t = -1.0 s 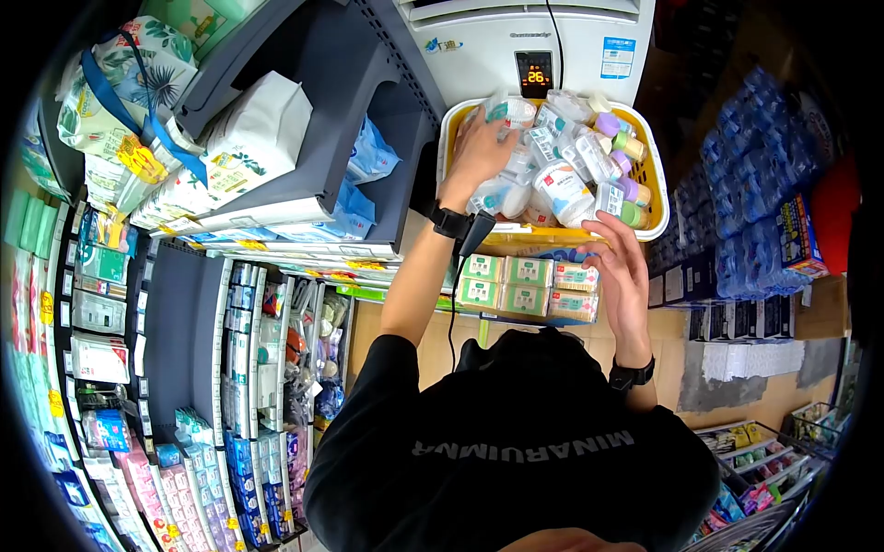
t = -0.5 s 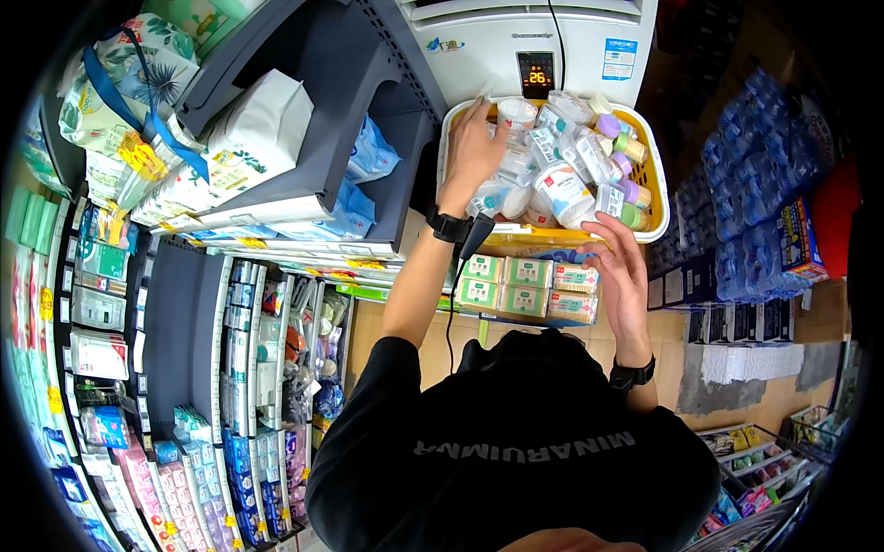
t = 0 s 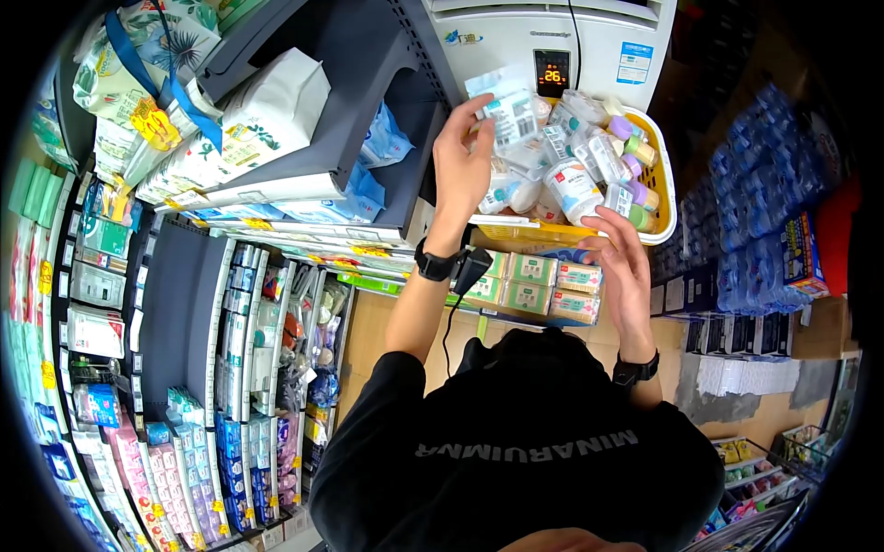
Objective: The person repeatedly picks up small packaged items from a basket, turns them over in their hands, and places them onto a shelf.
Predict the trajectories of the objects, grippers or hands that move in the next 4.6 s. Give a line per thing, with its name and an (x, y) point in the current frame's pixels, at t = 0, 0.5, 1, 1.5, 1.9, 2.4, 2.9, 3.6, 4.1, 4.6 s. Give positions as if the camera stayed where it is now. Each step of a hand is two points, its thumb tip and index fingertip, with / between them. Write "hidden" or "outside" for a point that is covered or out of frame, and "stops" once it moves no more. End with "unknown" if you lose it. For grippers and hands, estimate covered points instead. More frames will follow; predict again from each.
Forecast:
small white and teal pouch with a barcode: (504, 108) (551, 182) (555, 237) (561, 238) (567, 240) (557, 236) (559, 227) (556, 230) (560, 231) (564, 233)
left hand: (493, 125)/(491, 103) (528, 207)/(528, 172) (517, 240)/(509, 203) (533, 249)/(537, 240) (535, 250)/(543, 240) (527, 251)/(533, 237) (544, 260)/(548, 236) (530, 244)/(532, 234) (532, 244)/(537, 237) (534, 245)/(540, 238)
right hand: (608, 246)/(601, 212) (610, 222)/(606, 202) (587, 236)/(588, 218) (591, 236)/(594, 220) (596, 240)/(599, 224) (571, 251)/(595, 215) (556, 261)/(567, 229) (589, 242)/(586, 224) (598, 242)/(591, 223) (602, 242)/(595, 224)

